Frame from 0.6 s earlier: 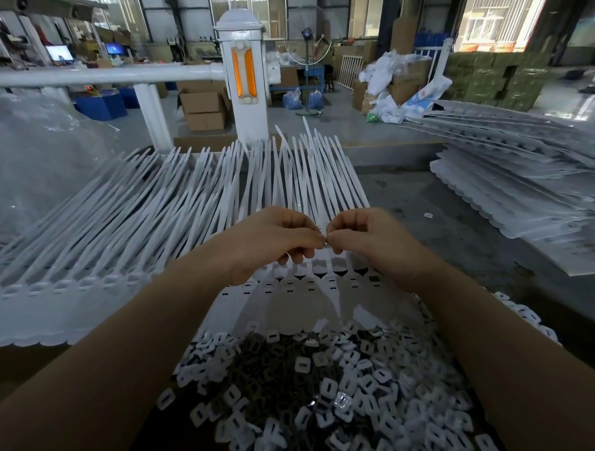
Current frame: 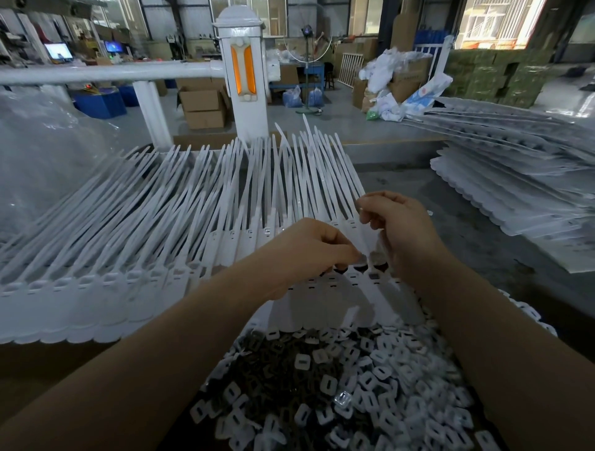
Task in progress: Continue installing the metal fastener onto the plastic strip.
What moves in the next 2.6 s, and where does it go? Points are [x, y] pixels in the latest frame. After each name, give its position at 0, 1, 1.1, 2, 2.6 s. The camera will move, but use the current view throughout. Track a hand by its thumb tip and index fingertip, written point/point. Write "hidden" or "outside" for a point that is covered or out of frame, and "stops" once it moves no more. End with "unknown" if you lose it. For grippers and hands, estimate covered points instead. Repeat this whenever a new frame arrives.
small metal fastener: [365, 259] [392, 274] [392, 274] [390, 273] hidden
left hand: [363, 255]/[356, 263] [395, 267]/[376, 266] [396, 267]/[376, 265] [395, 265]/[394, 263] [392, 267]/[399, 273]
right hand: [358, 199]/[357, 205] [378, 195]/[377, 202] [377, 195]/[376, 203] [376, 196]/[374, 202] [368, 197]/[364, 205]

